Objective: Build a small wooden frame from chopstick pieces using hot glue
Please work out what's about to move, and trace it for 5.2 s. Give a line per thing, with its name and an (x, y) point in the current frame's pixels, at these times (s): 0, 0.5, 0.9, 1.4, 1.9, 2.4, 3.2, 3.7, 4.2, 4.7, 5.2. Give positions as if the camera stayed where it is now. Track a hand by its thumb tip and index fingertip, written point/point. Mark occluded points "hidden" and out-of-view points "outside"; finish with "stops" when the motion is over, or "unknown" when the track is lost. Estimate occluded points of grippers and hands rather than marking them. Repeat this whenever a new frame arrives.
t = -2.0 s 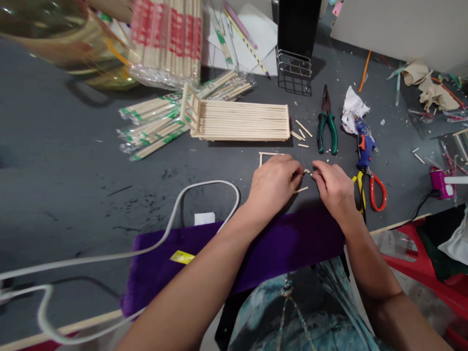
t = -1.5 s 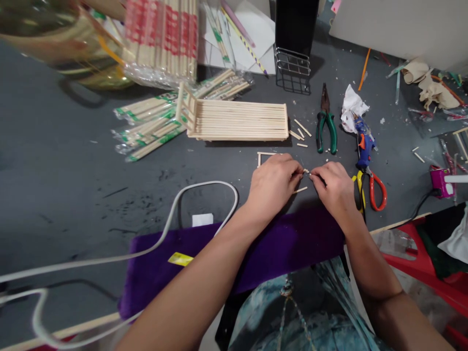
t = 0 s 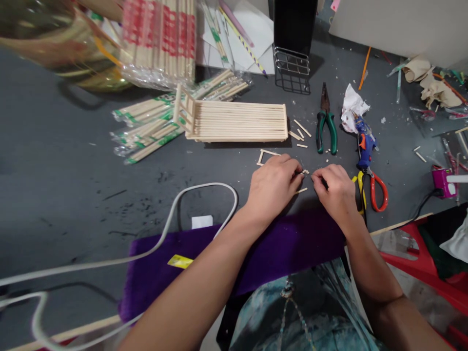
right hand: (315, 176)/(312, 182) (315, 177)/(313, 183) (313, 178)/(311, 185) (314, 175)/(312, 182) (311, 175)/(309, 180) (311, 176)/(309, 181) (309, 170)/(304, 171) (313, 170)/(308, 172) stops

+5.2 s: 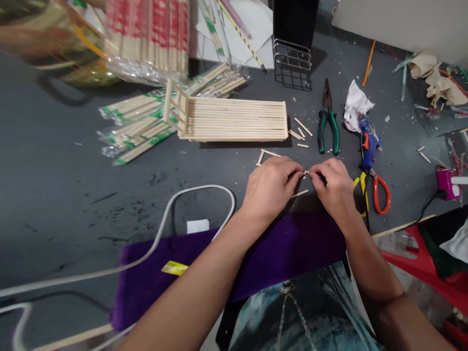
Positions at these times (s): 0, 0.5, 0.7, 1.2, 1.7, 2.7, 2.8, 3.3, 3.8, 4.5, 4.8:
left hand: (300, 172)/(303, 176) (300, 173)/(303, 178) (299, 173)/(302, 177) (303, 173)/(305, 178) (323, 185)/(304, 171) (298, 178)/(296, 181) (299, 178)/(297, 180) (299, 177)/(297, 181) (298, 175)/(298, 180) (293, 173)/(294, 179) (293, 172)/(294, 179)
right hand: (313, 171)/(309, 175) (313, 171)/(308, 174) (312, 170)/(308, 175) (317, 172)/(311, 175) (313, 184)/(309, 184) (318, 177)/(312, 178) (318, 177)/(312, 178) (316, 178)/(310, 179) (314, 178)/(309, 178) stops

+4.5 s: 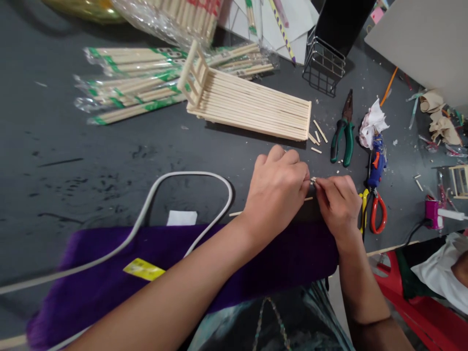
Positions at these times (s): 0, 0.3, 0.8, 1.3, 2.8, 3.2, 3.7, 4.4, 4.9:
tiny chopstick piece: (312, 180) (312, 180) (313, 180) (312, 178) (323, 157) (313, 177) stops
tiny chopstick piece: (315, 180) (315, 180) (319, 187) (316, 185) (336, 177) (319, 175) (321, 177) (318, 179) (317, 178)
left hand: (302, 178)/(302, 185) (302, 177)/(302, 184) (303, 177)/(306, 182) (305, 172)/(307, 180) (313, 165)/(318, 162) (305, 171)/(309, 174) (309, 175)/(308, 178) stops
right hand: (319, 187)/(313, 182) (320, 186)/(313, 180) (323, 188)/(318, 189) (321, 188)/(316, 192) (335, 179)/(330, 176) (325, 178)/(317, 177) (325, 179)/(321, 178) (322, 180)/(317, 181) (319, 180)/(316, 183)

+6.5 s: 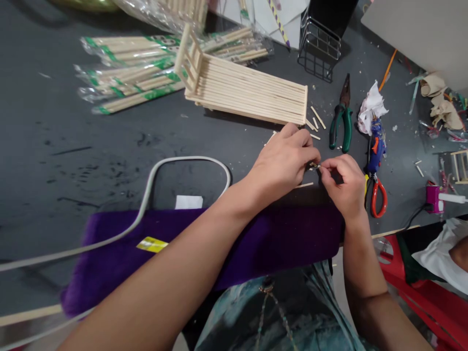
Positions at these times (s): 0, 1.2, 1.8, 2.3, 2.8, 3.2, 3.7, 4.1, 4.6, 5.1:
right hand: (325, 168)/(322, 174) (318, 166)/(313, 171) (317, 167)/(311, 170) (319, 167)/(316, 172) (318, 170)/(316, 175) (316, 168)/(311, 171) (321, 165)/(317, 170) (320, 166)/(317, 172) (318, 167)/(312, 170) (316, 166)/(314, 164)

